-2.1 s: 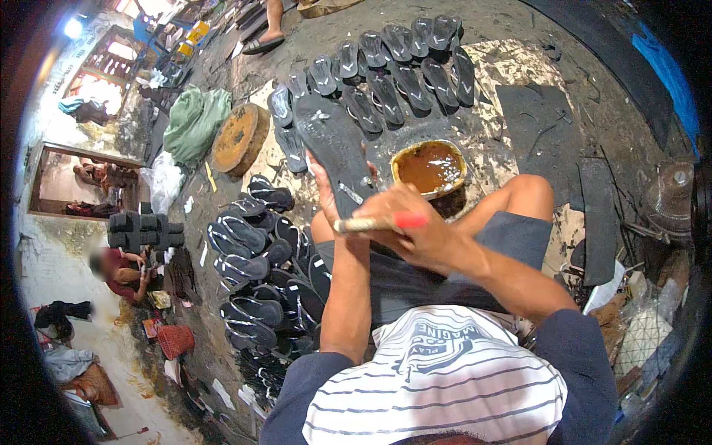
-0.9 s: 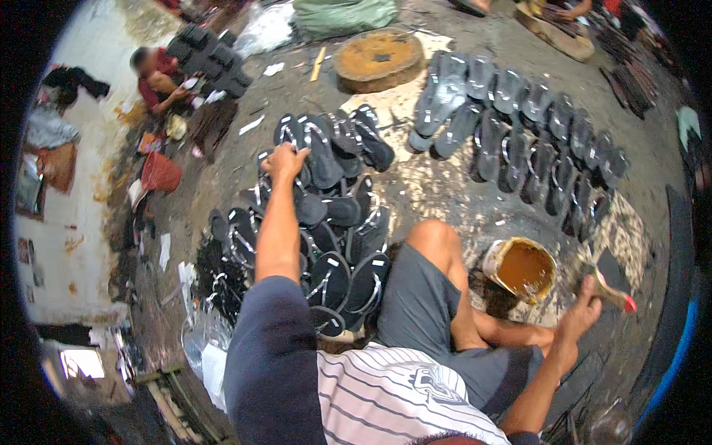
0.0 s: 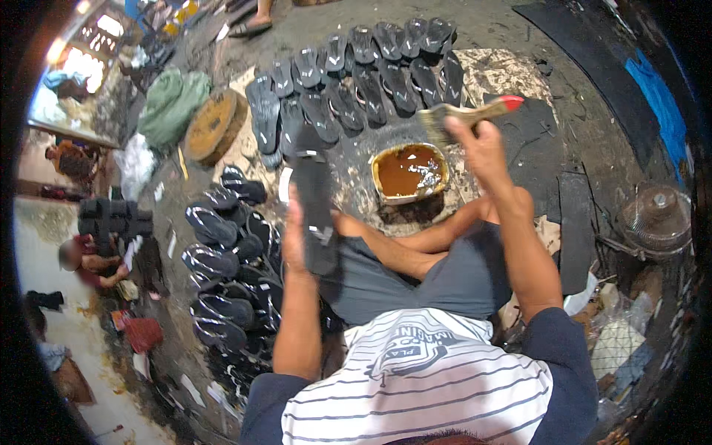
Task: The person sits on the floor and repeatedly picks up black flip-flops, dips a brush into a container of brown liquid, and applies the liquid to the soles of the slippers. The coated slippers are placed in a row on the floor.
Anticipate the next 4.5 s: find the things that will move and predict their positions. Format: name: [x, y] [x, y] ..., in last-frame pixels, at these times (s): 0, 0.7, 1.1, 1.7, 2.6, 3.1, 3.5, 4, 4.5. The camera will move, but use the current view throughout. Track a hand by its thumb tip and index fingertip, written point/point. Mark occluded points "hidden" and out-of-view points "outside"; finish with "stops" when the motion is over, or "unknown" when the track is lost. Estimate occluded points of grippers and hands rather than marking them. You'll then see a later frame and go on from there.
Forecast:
wooden brush with red tip: [469, 116] [406, 125] [383, 192] [367, 194] [448, 137] [455, 155] [387, 96] [406, 102] [385, 170]
black flip-flop: [315, 202] [355, 197] [318, 159] [308, 150] [287, 116] stops
black flip-flop: hidden hidden hidden hidden [203, 226] [290, 222] [354, 205] [341, 208] [332, 185]
left hand: [295, 204]/[306, 187] [324, 207]/[336, 178] [289, 169]/[326, 139] [274, 149]/[296, 138] [210, 220]/[205, 222] [311, 237]/[294, 218] [308, 207]/[334, 181] [302, 225]/[332, 198] [295, 199]/[321, 169]
right hand: [446, 121]/[443, 124] [396, 126]/[393, 111] [365, 221]/[363, 195] [364, 218]/[352, 202] [433, 147]/[436, 139] [462, 158]/[462, 149] [373, 133]/[370, 118] [373, 123]/[374, 105] [362, 198]/[361, 179]

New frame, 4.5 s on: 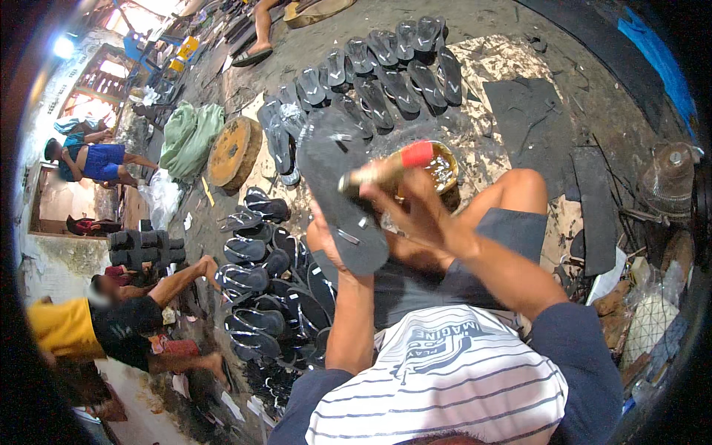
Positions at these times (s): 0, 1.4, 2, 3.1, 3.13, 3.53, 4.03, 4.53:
wooden brush with red tip: [384, 170] [335, 91] [481, 105] [462, 153] [472, 149] [371, 147] [407, 125] [394, 242]
black flip-flop: [342, 191] [359, 179] [323, 121] stops
black flip-flop: hidden hidden hidden [309, 239] [308, 236] [372, 211] [369, 213] [322, 181]
left hand: [309, 209]/[330, 178] [329, 186]/[336, 158] [301, 147]/[312, 148] [324, 247]/[307, 232] [320, 243]/[303, 227] [344, 201]/[353, 177] [339, 223]/[346, 192] [294, 186]/[299, 159]
right hand: [366, 198]/[363, 182] [330, 117]/[344, 105] [465, 121]/[466, 125] [464, 153]/[463, 142] [475, 154]/[475, 143] [358, 177]/[356, 159] [381, 145]/[391, 122] [373, 267]/[368, 250]

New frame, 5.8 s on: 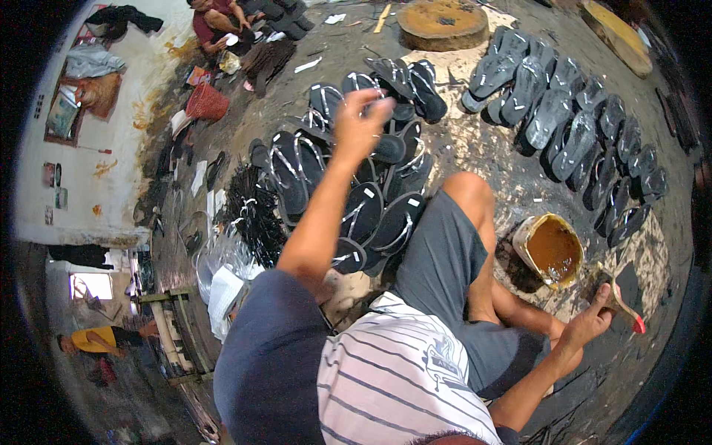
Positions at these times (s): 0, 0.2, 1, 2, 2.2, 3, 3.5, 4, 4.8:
wooden brush with red tip: [617, 300] [622, 294] [616, 299] [622, 302] [665, 330] [661, 334] [669, 313] [567, 318] [595, 279]
black flip-flop: [287, 172] [288, 169] [463, 223] [542, 306] [536, 331] [519, 352] [554, 321] [584, 207] [577, 210]
left hand: [389, 104]/[379, 94] [285, 156]/[268, 160] [442, 238]/[451, 209] [502, 262]/[537, 276] [476, 268]/[532, 278] [477, 284]/[531, 302] [539, 277]/[575, 274] [562, 175]/[586, 198] [560, 171]/[588, 201]
right hand: [607, 287]/[605, 284] [615, 285]/[615, 278] [606, 297]/[615, 295] [609, 292]/[621, 278] [649, 313]/[674, 294] [636, 329]/[663, 304] [639, 311]/[657, 287] [540, 305]/[553, 297] [565, 266]/[586, 261]

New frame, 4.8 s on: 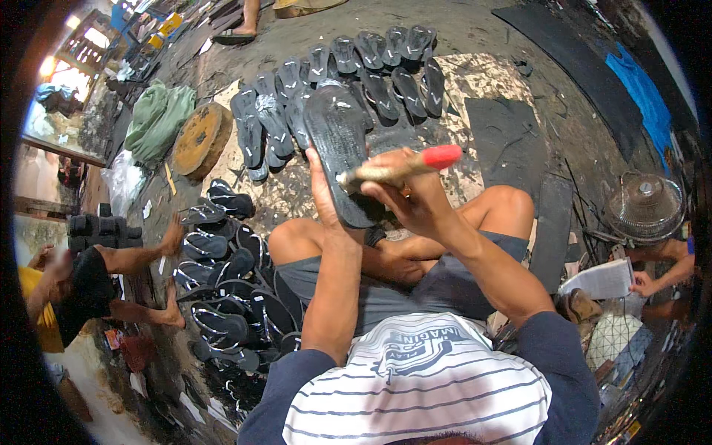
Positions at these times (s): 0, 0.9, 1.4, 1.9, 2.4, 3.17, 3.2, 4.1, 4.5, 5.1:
wooden brush with red tip: [395, 169] [511, 147] [414, 141] [434, 156] [366, 149] [385, 126] [396, 136] [503, 188] [531, 177] [492, 136]
black flip-flop: [342, 156] [360, 83] stops
black flip-flop: hidden hidden [211, 331] [271, 243] [344, 205] [337, 204] [332, 202] [348, 144] [386, 81] [386, 81]
left hand: [305, 154]/[347, 139] [281, 146]/[297, 142] [209, 323]/[207, 328] [294, 263]/[274, 248] [311, 203]/[336, 173] [296, 218]/[320, 184] [292, 214]/[319, 179] [328, 137]/[350, 128] [356, 98]/[359, 101] [184, 272]/[177, 300]
right hand: [365, 195]/[367, 175] [481, 146]/[493, 155] [404, 155]/[409, 153] [434, 166]/[433, 155] [352, 175]/[353, 156] [365, 160]/[362, 140] [369, 168]/[365, 152] [468, 198]/[478, 177] [506, 178]/[511, 165] [470, 138]/[466, 134]

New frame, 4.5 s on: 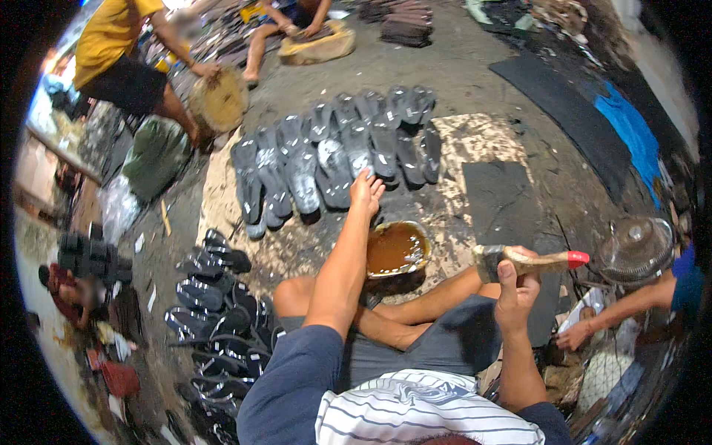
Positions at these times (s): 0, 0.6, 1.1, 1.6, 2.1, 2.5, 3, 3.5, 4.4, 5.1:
wooden brush with red tip: [526, 263] [493, 218] [404, 237] [484, 197] [386, 232] [425, 199] [381, 334] [407, 319] [492, 238] [426, 232]
black flip-flop: hidden [194, 330] [279, 324] [270, 307] [355, 304] [353, 302] [319, 258] [369, 230] [429, 138] [429, 138]
left hand: [364, 166]/[366, 168] [179, 312]/[168, 336] [262, 335]/[244, 317] [267, 312]/[256, 290] [314, 293]/[343, 271] [317, 301]/[346, 278] [282, 259]/[305, 225] [342, 220]/[367, 211] [216, 250]/[228, 257] [176, 289]/[177, 285]
right hand: [504, 265]/[508, 251] [472, 221]/[468, 214] [407, 244]/[409, 234] [469, 199]/[465, 203] [363, 262]/[369, 237] [399, 220]/[400, 195] [360, 350]/[353, 341] [394, 335]/[393, 319] [477, 246]/[474, 236] [419, 241]/[422, 233]

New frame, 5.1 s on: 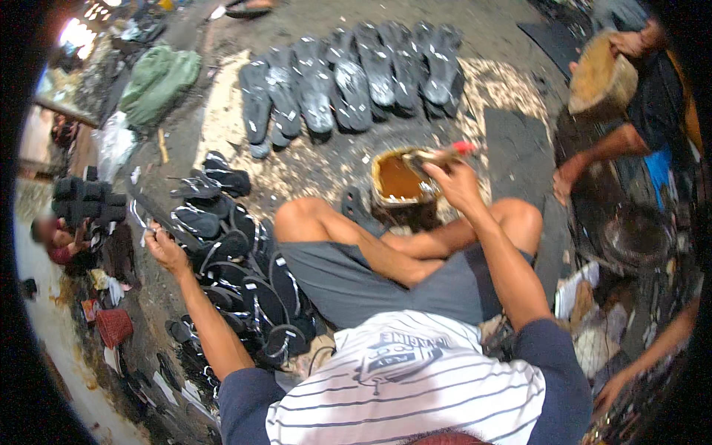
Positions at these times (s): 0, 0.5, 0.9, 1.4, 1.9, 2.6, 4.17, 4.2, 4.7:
wooden brush with red tip: [436, 158] [476, 155] [393, 187] [455, 132] [375, 281] [505, 198] [422, 156] [428, 153] [402, 112]
black flip-flop: [158, 219] [266, 211] [349, 210] [360, 221] [323, 163] [331, 149] hidden hidden hidden
black flip-flop: hidden hidden hidden hidden hidden hidden [268, 260] [276, 257] [327, 211]
left hand: [162, 228]/[163, 224] [270, 234]/[259, 213] [315, 211]/[337, 184] [321, 234]/[335, 198] [281, 174]/[316, 141] [305, 147]/[329, 131] [258, 268]/[241, 251] [281, 266]/[261, 246] [295, 219]/[308, 177]
right hand: [429, 166]/[431, 159] [476, 166]/[481, 157] [366, 217]/[369, 199] [435, 144]/[434, 127] [362, 300]/[355, 286] [470, 211]/[475, 191] [417, 168]/[420, 159] [420, 162]/[422, 151] [368, 138]/[373, 116]

